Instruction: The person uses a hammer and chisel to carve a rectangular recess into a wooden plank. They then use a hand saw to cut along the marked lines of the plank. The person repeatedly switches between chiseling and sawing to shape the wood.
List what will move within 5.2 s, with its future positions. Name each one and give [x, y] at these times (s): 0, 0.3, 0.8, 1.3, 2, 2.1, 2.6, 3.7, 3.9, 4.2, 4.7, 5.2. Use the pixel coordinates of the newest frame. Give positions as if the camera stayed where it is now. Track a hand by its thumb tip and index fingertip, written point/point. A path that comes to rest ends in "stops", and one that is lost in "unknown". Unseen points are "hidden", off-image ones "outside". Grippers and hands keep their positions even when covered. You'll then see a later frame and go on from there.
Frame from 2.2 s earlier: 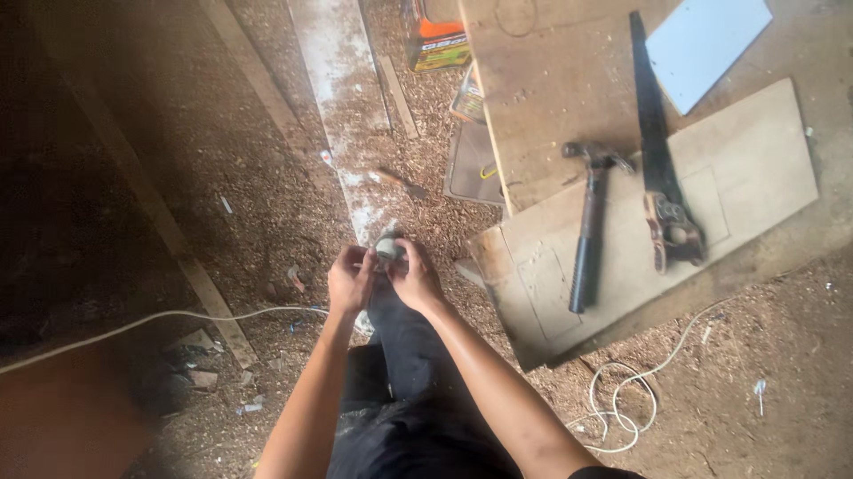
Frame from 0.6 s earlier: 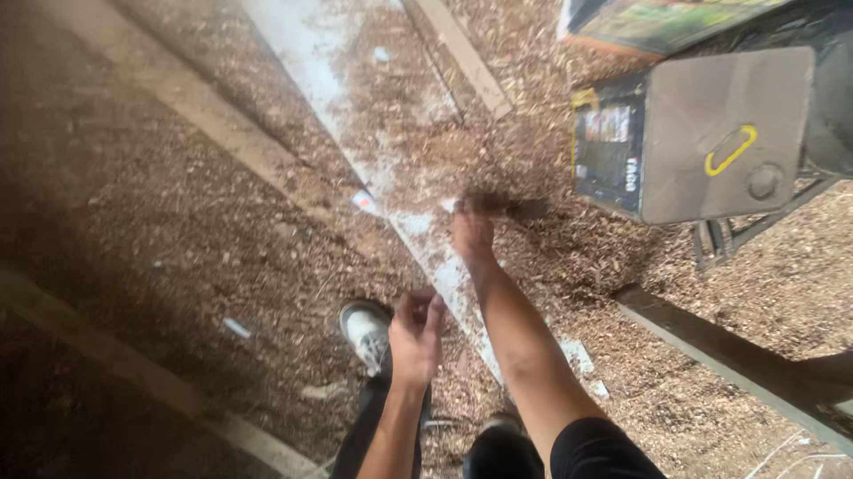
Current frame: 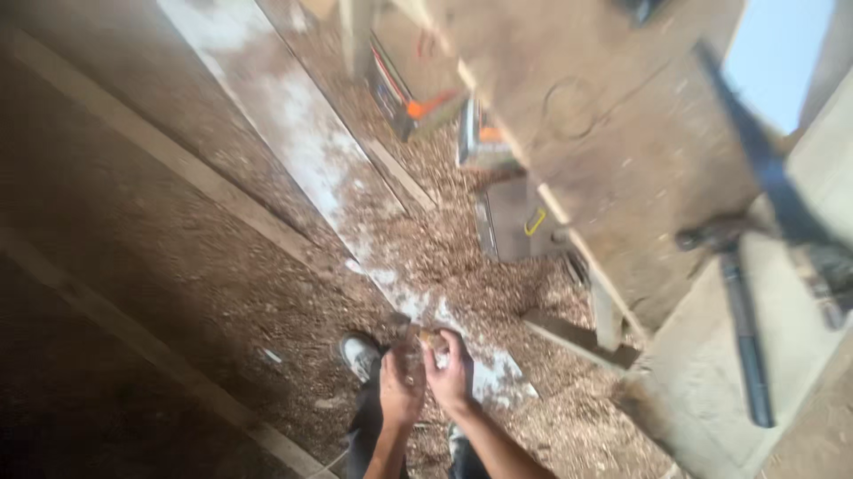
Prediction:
wooden-handled chisel: [418, 331] [460, 395] outside [591, 431] [635, 408] stops
hand saw with worn wooden handle: [780, 197] [780, 197] [780, 197] [780, 197] [668, 268] [709, 289] [634, 429] [588, 416] [549, 380] [581, 420] [569, 405] [577, 407]
wooden plank with marked rectangles: [780, 313] [780, 313] [780, 313] [780, 313] [780, 313] [780, 313] [765, 326] [763, 338] [760, 326] [748, 332] [746, 337] [760, 343]
left hand: [417, 360]/[404, 344] [441, 365]/[433, 350] [387, 376]/[396, 400] [574, 404]/[561, 394] [551, 417]/[531, 368] [530, 425]/[510, 384] [512, 384]/[487, 388] [525, 390]/[516, 388] [525, 386]/[520, 388] stops
right hand: [429, 341]/[442, 329] [436, 382]/[451, 367] [536, 332]/[560, 305] [589, 270]/[623, 239] [635, 338]/[635, 312] [670, 362]/[665, 328] [646, 442]/[642, 431] [604, 435]/[602, 425] [562, 391]/[555, 381] [603, 438]/[601, 441] [597, 426]/[589, 425] [600, 419]/[600, 429]

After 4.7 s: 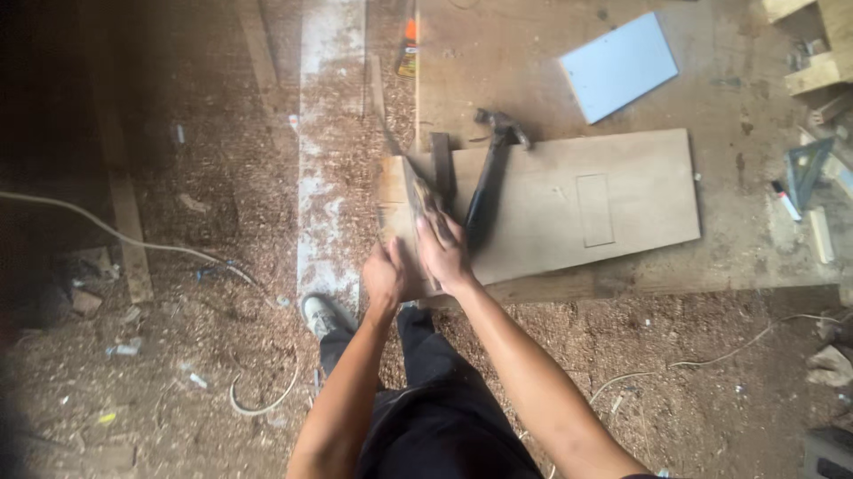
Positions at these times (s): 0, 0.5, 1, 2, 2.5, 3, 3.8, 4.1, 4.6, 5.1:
hand saw with worn wooden handle: [414, 189] [418, 199] [428, 213] [443, 242] [439, 238] [434, 224] [437, 225] [431, 206] [426, 185] [428, 187]
wooden plank with marked rectangles: [540, 213] [547, 222] stops
right hand: [424, 235]/[420, 235] [429, 237]/[425, 245] [438, 254]/[431, 250] [451, 309]/[441, 286] [446, 295]/[438, 290] [436, 273]/[431, 260] [438, 277]/[434, 259] [433, 255]/[429, 256] [422, 217]/[421, 217] [422, 217]/[422, 216]

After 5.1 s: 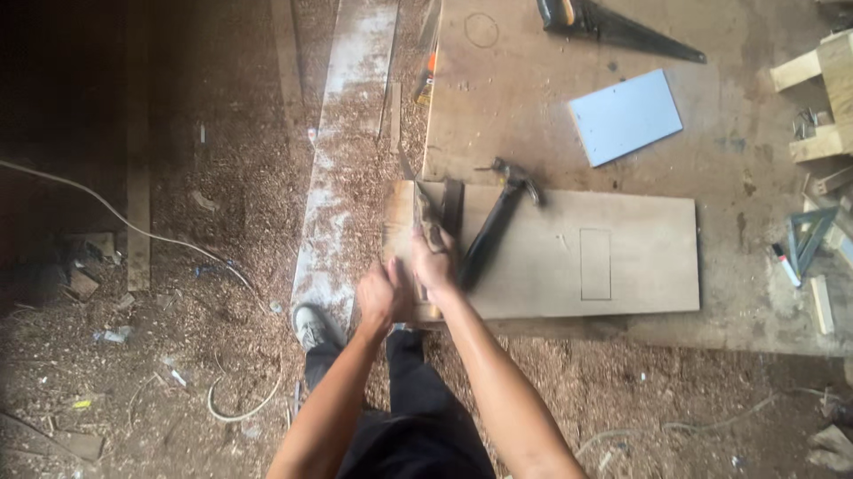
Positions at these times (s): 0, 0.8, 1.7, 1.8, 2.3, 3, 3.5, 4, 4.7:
hand saw with worn wooden handle: [421, 206] [421, 245] [423, 210] [425, 208] [430, 209] [428, 207] [427, 208] [431, 232] [439, 256]
left hand: [393, 262]/[385, 275] [389, 261]/[382, 275] [390, 242]/[381, 250] [391, 241]/[381, 249] [390, 238]/[379, 242] [391, 241]/[381, 247] [393, 244]/[383, 251] [395, 242]/[385, 250] [403, 250]/[391, 255]
right hand: [417, 235]/[417, 235] [423, 297]/[420, 289] [413, 236]/[411, 239] [413, 232]/[408, 240] [419, 233]/[414, 242] [418, 235]/[416, 236] [414, 230]/[412, 239] [427, 260]/[422, 262] [436, 302]/[439, 313]

